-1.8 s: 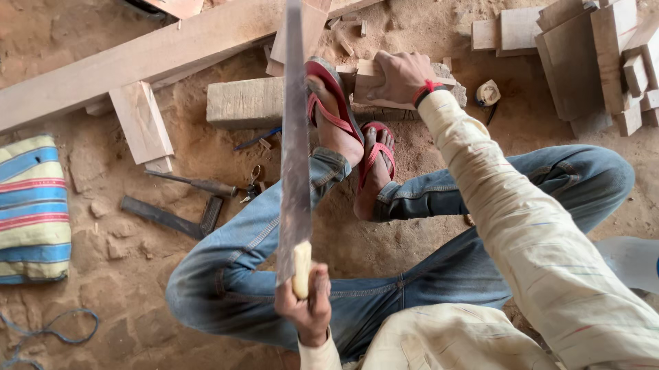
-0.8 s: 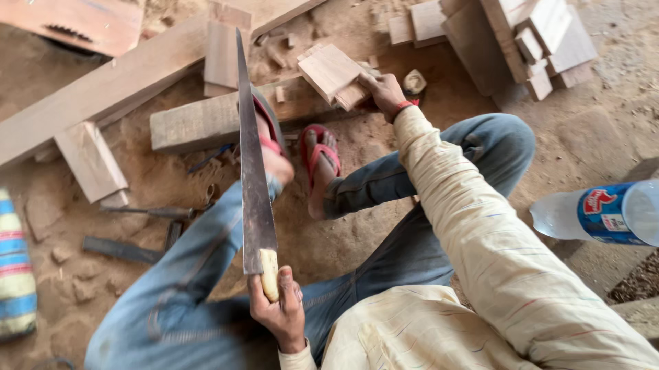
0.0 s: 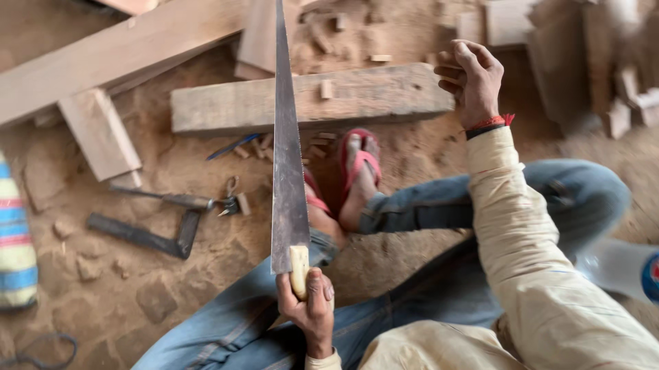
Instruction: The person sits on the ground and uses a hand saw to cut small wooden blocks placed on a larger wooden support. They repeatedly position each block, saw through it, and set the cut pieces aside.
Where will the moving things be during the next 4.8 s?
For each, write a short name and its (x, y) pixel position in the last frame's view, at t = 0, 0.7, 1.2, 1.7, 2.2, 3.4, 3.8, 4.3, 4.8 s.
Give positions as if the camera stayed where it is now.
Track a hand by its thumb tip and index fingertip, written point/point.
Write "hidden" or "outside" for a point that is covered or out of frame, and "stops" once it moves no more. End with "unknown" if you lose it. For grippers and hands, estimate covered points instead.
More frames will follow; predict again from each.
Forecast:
hand saw with pale handle: (287, 175) (265, 194) (244, 181) (273, 182) (283, 184) (292, 183) (292, 186) (295, 184) (285, 183)
small wooden block with tenons: (262, 37) (264, 28) outside (334, 77) (337, 97) (330, 131) (328, 126) (331, 123) (325, 121)
left hand: (316, 267)/(310, 270) (304, 265)/(289, 253) (295, 259)/(284, 253) (310, 262)/(296, 254) (317, 267)/(300, 252) (322, 272)/(309, 262) (322, 269)/(310, 258) (323, 273)/(308, 257) (318, 275)/(303, 263)
right hand: (461, 48)/(454, 45) (287, 11)/outside outside (361, 9)/outside (363, 47)/(361, 36) (340, 86)/(336, 75) (355, 110)/(339, 74) (346, 89)/(346, 75) (336, 96)/(336, 87)

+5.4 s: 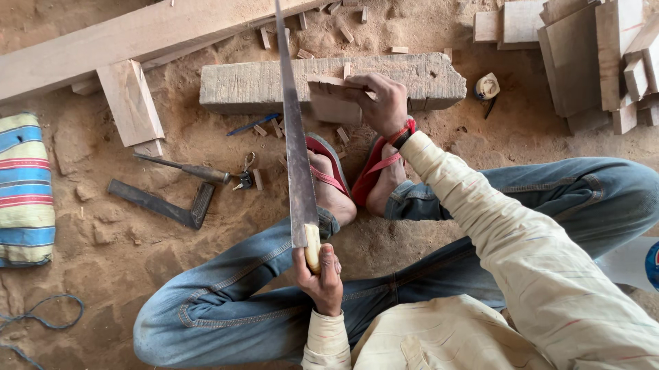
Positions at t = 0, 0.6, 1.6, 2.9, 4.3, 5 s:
hand saw with pale handle: (298, 159) (302, 160) (326, 144) (357, 87) (361, 102) (365, 105)
small wooden block with tenons: (335, 100) (343, 102) (349, 92) (338, 91) (335, 92) (343, 97)
left hand: (328, 246)/(313, 233) (328, 247)/(313, 234) (354, 253)/(329, 220) (369, 148)/(346, 130) (375, 181)/(344, 162) (375, 198)/(360, 175)
right hand: (348, 90)/(348, 80) (360, 84)/(359, 78) (376, 49)/(367, 48) (373, 65)/(378, 73) (370, 66)/(375, 74) (392, 53)/(379, 70)

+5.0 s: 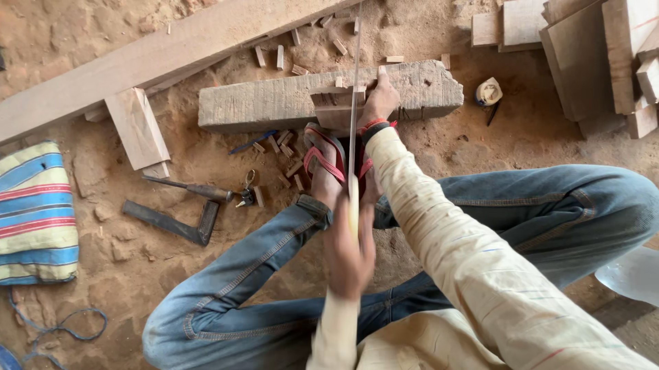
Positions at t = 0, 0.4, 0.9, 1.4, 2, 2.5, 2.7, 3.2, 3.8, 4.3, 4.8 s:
hand saw with pale handle: (353, 123) (351, 163) (355, 88) (355, 92) (354, 118) (348, 208) (357, 94) (351, 188) (347, 212) (351, 212) (357, 117)
left hand: (367, 217)/(352, 194) (368, 264)/(347, 240) (373, 151)/(360, 127) (369, 156)/(357, 139) (368, 194)/(359, 174) (361, 303)/(339, 280) (370, 159)/(357, 136) (362, 285)/(342, 261) (360, 315)/(333, 293) (367, 306)/(343, 283) (376, 195)/(366, 167)

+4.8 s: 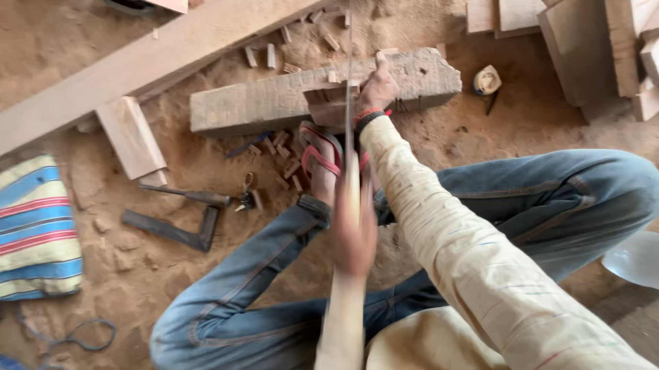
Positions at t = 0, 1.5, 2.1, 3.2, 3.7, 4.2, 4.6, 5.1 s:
hand saw with pale handle: (349, 113) (351, 219) (354, 216) (355, 176) (349, 135) (345, 134) (212, 166) (274, 157)
small wooden block with tenons: (332, 106) (331, 103) (331, 104) (335, 102) (333, 101) (334, 97) (336, 29) (366, 74)
left hand: (373, 191)/(360, 164) (367, 316)/(345, 295) (373, 314)/(349, 294) (370, 235)/(353, 216) (366, 211)/(351, 194) (368, 225)/(347, 214) (296, 255)/(274, 258) (323, 256)/(301, 254)
right hand: (385, 46)/(375, 73) (391, 49)/(369, 72) (395, 49)/(374, 63) (391, 46)/(388, 44) (380, 52)/(365, 67) (347, 97)/(348, 73) (348, 20)/outside (345, 80)/(338, 52)

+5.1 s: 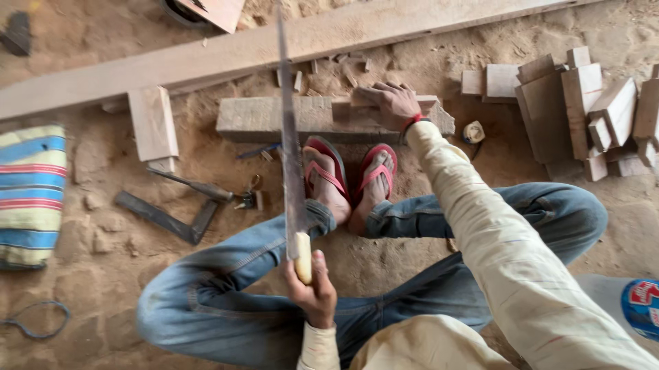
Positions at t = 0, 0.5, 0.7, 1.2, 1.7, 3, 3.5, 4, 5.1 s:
hand saw with pale handle: (291, 159) (325, 163) (328, 156) (335, 152) (340, 107) (337, 179) (339, 209) (345, 122) (274, 208)
small wooden block with tenons: (379, 110) (379, 113) (385, 115) (384, 116) (386, 119) (389, 120) (390, 120) (389, 119) (386, 115)
left hand: (318, 258)/(297, 253) (337, 245)/(317, 231) (335, 241)/(315, 227) (343, 222)/(327, 203) (349, 165)/(333, 147) (346, 265)/(336, 249) (352, 291)/(340, 278) (354, 171)/(346, 153) (314, 311)/(302, 302)
right hand: (361, 111)/(358, 89) (360, 115)/(355, 92) (355, 119)/(354, 92) (355, 121)/(357, 96) (362, 121)/(351, 103) (356, 127)/(373, 107) (369, 109)/(373, 107) (361, 132)/(374, 115) (357, 128)/(373, 102)

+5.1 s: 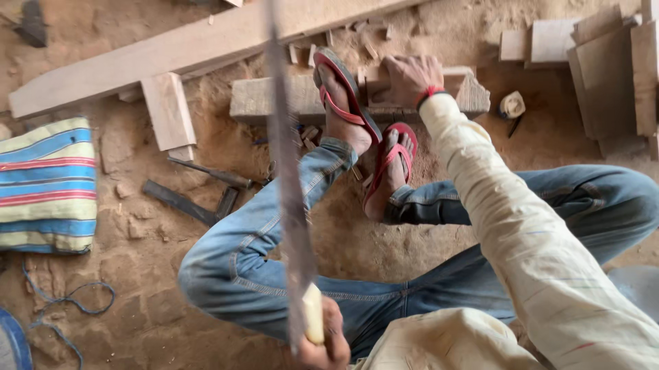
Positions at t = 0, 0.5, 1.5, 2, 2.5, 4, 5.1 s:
hand saw with pale handle: (289, 195) (301, 177) (316, 175) (348, 170) (362, 142) (367, 102) (365, 112)
small wooden block with tenons: (407, 85) (455, 40) (394, 103) (393, 101) stops
left hand: (334, 299)/(321, 290) (342, 281)/(328, 278) (348, 266)/(334, 257) (367, 252)/(347, 220) (376, 217)/(357, 184) (375, 173)/(357, 149) (372, 185)/(354, 158)
right hand: (375, 101)/(392, 71) (462, 14)/(472, 5) (406, 91)/(411, 61) (393, 76)/(391, 66) (391, 78)/(391, 64) (390, 82)/(387, 80) (390, 86)/(387, 80)

